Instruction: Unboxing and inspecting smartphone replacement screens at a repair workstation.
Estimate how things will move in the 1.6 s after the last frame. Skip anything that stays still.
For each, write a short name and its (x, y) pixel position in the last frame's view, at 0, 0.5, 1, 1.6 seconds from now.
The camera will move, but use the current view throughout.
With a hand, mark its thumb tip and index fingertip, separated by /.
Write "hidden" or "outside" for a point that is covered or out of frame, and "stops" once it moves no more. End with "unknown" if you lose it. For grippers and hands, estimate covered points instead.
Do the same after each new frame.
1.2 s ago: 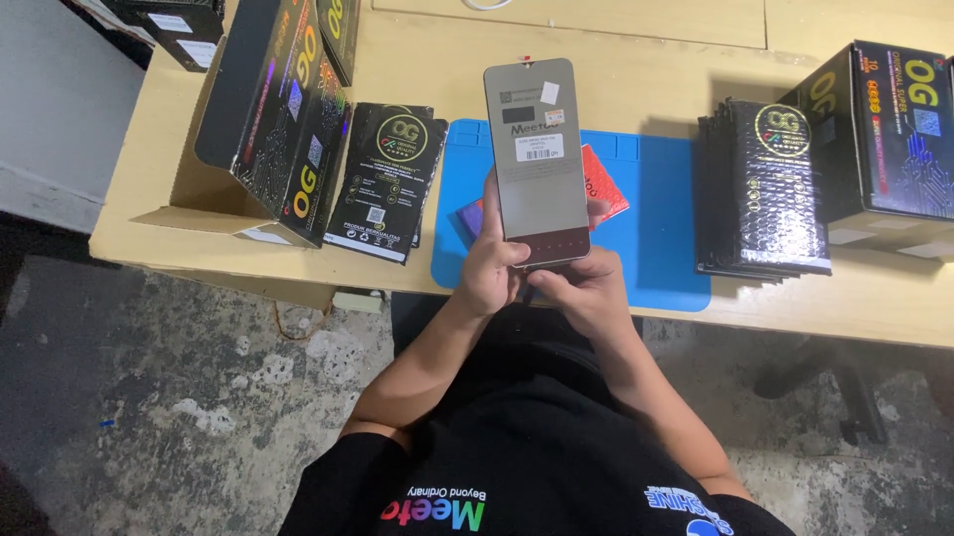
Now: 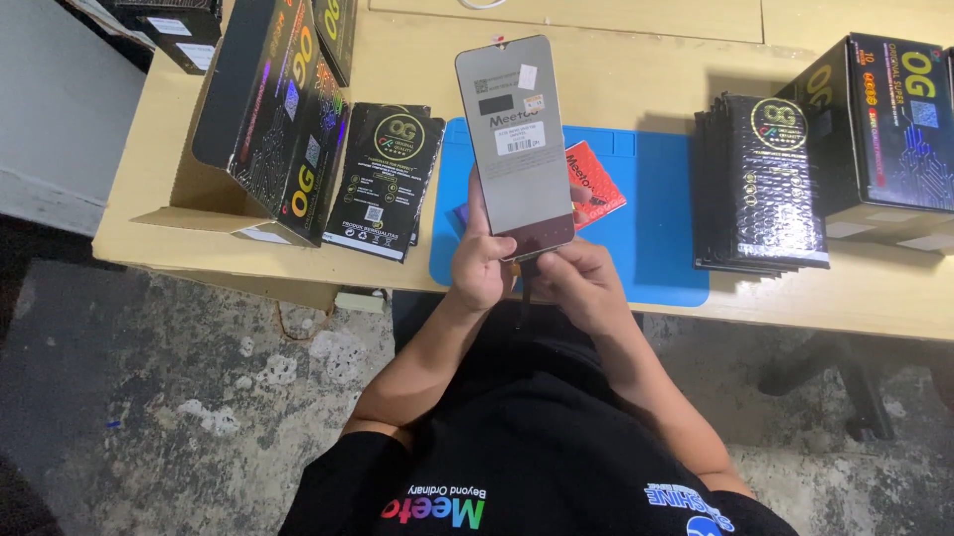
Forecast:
smartphone replacement screen with flex cable: (516, 147) (499, 142) (491, 142) (517, 163)
left hand: (524, 250)/(505, 133) (512, 237)/(486, 132) (502, 235)/(479, 128) (517, 294)/(509, 154)
right hand: (544, 259)/(554, 293) (524, 307)/(516, 309) (557, 364)/(554, 309) (545, 334)/(548, 298)

